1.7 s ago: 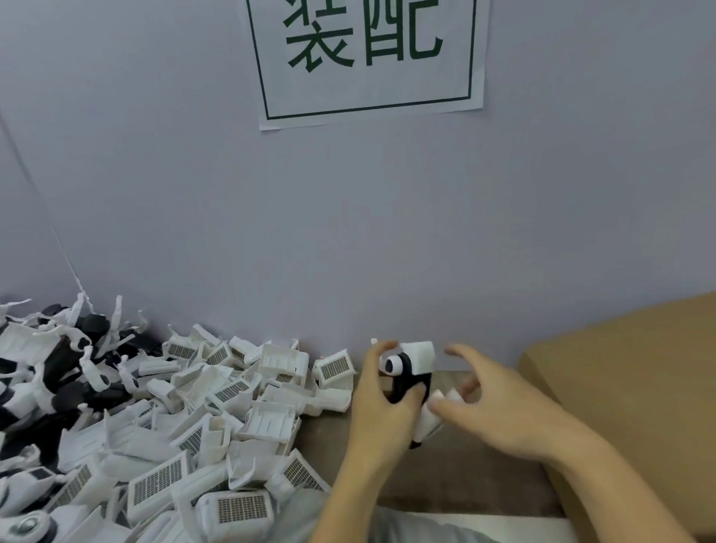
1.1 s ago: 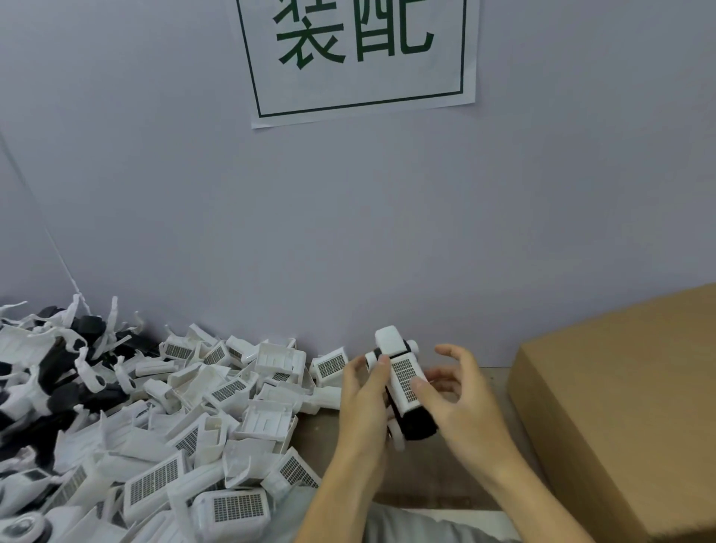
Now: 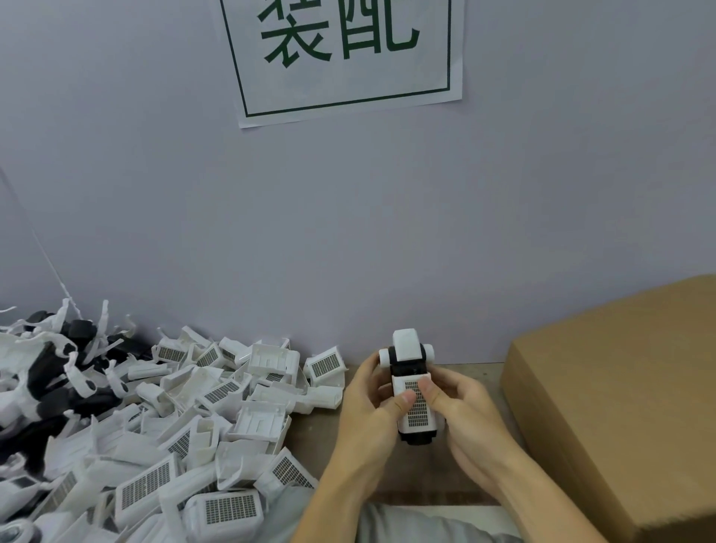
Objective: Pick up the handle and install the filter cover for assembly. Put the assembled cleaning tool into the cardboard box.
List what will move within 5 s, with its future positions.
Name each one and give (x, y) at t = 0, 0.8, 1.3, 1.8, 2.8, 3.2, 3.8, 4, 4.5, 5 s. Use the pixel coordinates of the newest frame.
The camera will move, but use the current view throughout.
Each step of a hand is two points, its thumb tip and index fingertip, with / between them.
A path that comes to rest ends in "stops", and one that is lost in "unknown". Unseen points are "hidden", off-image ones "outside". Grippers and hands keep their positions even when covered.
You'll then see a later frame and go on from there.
black and white robot dog toy: (412, 387) (405, 393) (415, 381) (418, 355) outside hidden hidden hidden hidden hidden
white grille cover: (415, 404) (405, 396) (414, 379) (422, 346) hidden hidden hidden hidden hidden hidden
black and white robot dog toy: hidden hidden hidden hidden hidden hidden hidden hidden (336, 337) (405, 367)
left hand: (410, 393)/(404, 353) (397, 381)/(396, 358) (410, 387)/(392, 359) (360, 350)/(372, 351) (349, 376)/(367, 376) (354, 359)/(362, 357) (106, 393)/(103, 368) (112, 378)/(110, 362) (327, 339)/(329, 345) (372, 374)/(397, 373)
right hand: (417, 376)/(406, 364) (409, 379)/(402, 373) (418, 371)/(414, 364) (418, 363)/(418, 361) (692, 273)/(638, 269) (408, 415)/(385, 417) (405, 424)/(385, 429) (405, 425)/(385, 429) (395, 391)/(371, 408) (384, 394)/(389, 391)

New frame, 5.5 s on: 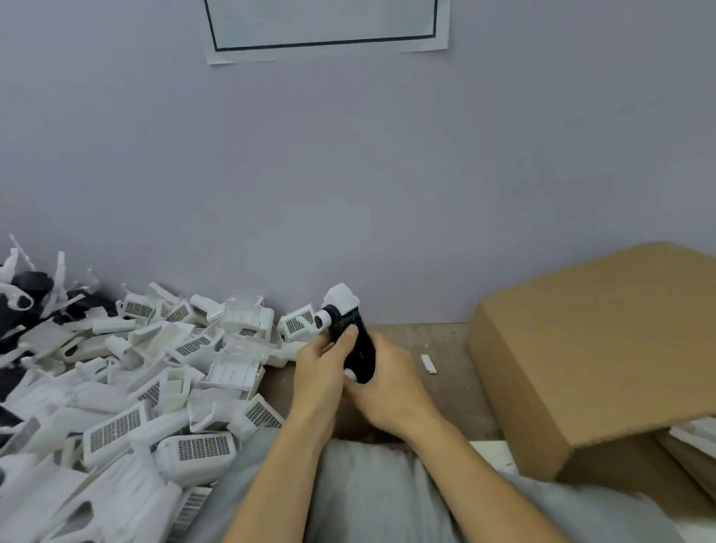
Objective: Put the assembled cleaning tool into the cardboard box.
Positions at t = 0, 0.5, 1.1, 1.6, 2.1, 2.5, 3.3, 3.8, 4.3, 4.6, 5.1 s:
black and white robot dog toy: (351, 336) (358, 334) (308, 342) (329, 336) (336, 336) (338, 335) (333, 337) (240, 281) (286, 288) (318, 316) (354, 333)
white grille cover: (258, 418) (258, 418) (258, 418) (258, 418) (258, 418) (258, 418) (258, 418) (262, 418) (301, 385) (393, 312) (357, 341)
left hand: (353, 330)/(362, 326) (356, 346)/(369, 337) (302, 311)/(319, 311) (312, 322)/(330, 319) (321, 324)/(332, 319) (322, 325)/(331, 316) (318, 323)/(328, 325) (250, 242)/(257, 241) (299, 257)/(301, 267) (334, 299)/(321, 306) (354, 316)/(353, 316)
right hand: (337, 373)/(343, 350) (348, 342)/(366, 317) (389, 329)/(380, 328) (344, 337)/(325, 362) (340, 358)/(332, 361) (346, 363)/(340, 364) (342, 356)/(332, 361) (247, 428)/(281, 429) (282, 382)/(287, 376) (412, 305)/(396, 316) (368, 328)/(370, 327)

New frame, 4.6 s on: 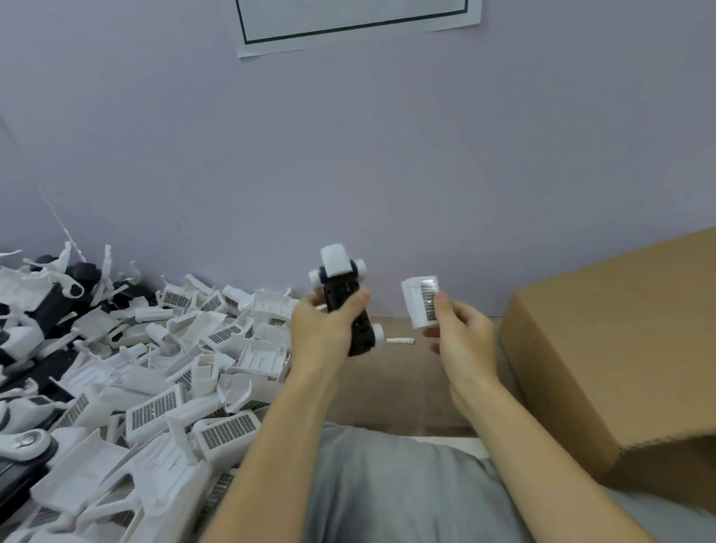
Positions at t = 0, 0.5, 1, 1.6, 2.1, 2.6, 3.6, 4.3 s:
black and white robot dog toy: (346, 305) (382, 323) (392, 323) (398, 324) (371, 308) (393, 323) (413, 322) hidden
white grille cover: (422, 301) (385, 330) (393, 327) (399, 324) (374, 306) (399, 307) (424, 316) hidden
left hand: (361, 288)/(348, 295) (381, 306)/(381, 306) (378, 301)/(398, 318) (396, 314)/(408, 313) (368, 302)/(370, 313) (351, 290)/(371, 292) (325, 305)/(339, 307) (386, 362)/(402, 360)
right hand: (441, 294)/(425, 306) (396, 318)/(398, 317) (396, 306)/(389, 317) (404, 306)/(386, 319) (368, 328)/(375, 302) (415, 314)/(398, 327) (410, 336)/(420, 352) (422, 321)/(409, 322)

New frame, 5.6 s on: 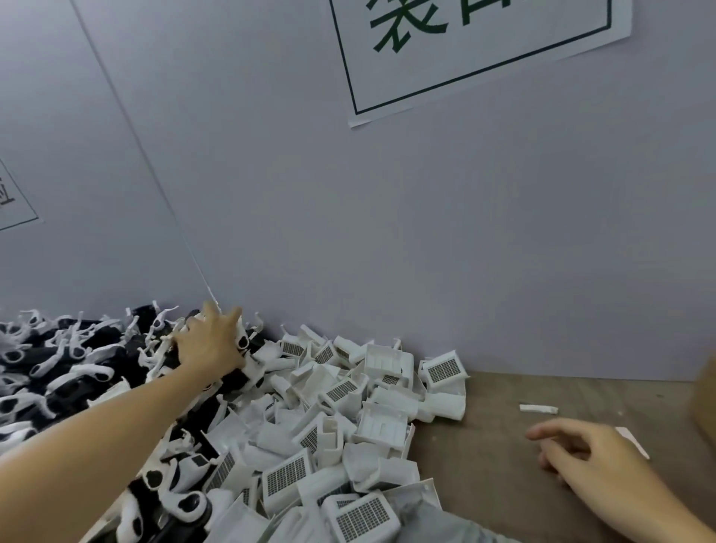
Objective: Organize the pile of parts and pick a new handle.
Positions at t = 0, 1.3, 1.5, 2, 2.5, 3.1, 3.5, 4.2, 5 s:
black and white robot dog toy: (229, 339) (388, 409) (388, 409) (388, 409) (388, 409) (388, 409) (388, 409) hidden hidden
bunch of robot dog toys: hidden hidden hidden hidden outside outside outside (289, 335) (290, 344)

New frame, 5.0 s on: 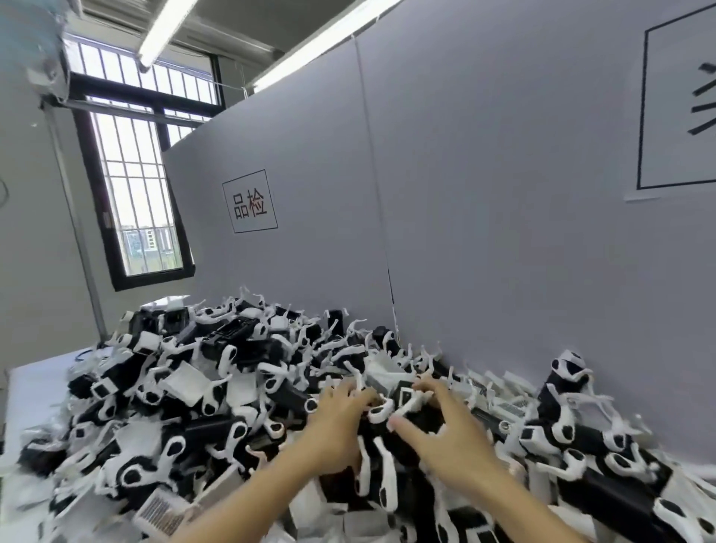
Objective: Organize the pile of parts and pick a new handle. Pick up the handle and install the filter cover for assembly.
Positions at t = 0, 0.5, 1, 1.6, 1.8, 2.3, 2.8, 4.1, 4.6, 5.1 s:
bunch of robot dog toys: (388, 431) (490, 433) (582, 435) hidden hidden hidden hidden hidden hidden hidden
black and white robot dog toy: hidden hidden (367, 414) (373, 416) (375, 360) (504, 402) hidden hidden hidden hidden
black and white robot dog toy: hidden hidden hidden hidden (715, 537) (715, 537) outside hidden hidden outside

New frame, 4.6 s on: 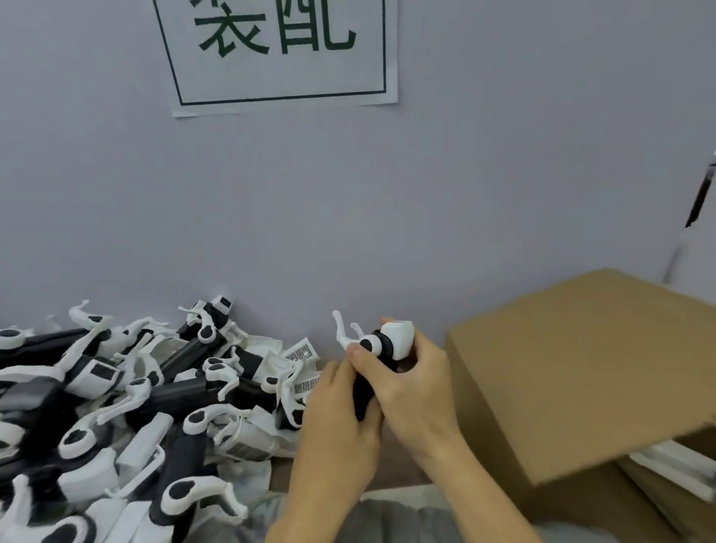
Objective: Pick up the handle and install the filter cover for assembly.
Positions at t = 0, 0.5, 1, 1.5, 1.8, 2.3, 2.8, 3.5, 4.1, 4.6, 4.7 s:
black and white robot dog toy: (376, 364) (220, 358) (300, 368) (296, 369) (294, 368) (289, 365) (252, 371) (296, 365) (314, 370) stops
white grille cover: (407, 408) (407, 408) (407, 408) (407, 408) (407, 408) (407, 408) (407, 408) (403, 404) (307, 377) (296, 378) (302, 378)
left hand: (373, 385)/(382, 352) (252, 325)/(251, 334) (290, 355)/(317, 350) (288, 356)/(309, 349) (287, 356)/(307, 347) (284, 353)/(304, 343) (280, 336)/(283, 341) (310, 348)/(313, 353) (305, 346)/(324, 346) (326, 350)/(310, 351) (324, 349)/(313, 348)
right hand: (350, 350)/(368, 341) (320, 397)/(314, 429) (303, 391)/(292, 402) (304, 415)/(285, 386) (297, 406)/(284, 376) (295, 410)/(278, 377) (419, 379)/(400, 363) (419, 426)/(409, 426) (335, 353)/(320, 339) (327, 354)/(316, 350) (330, 353)/(319, 346)

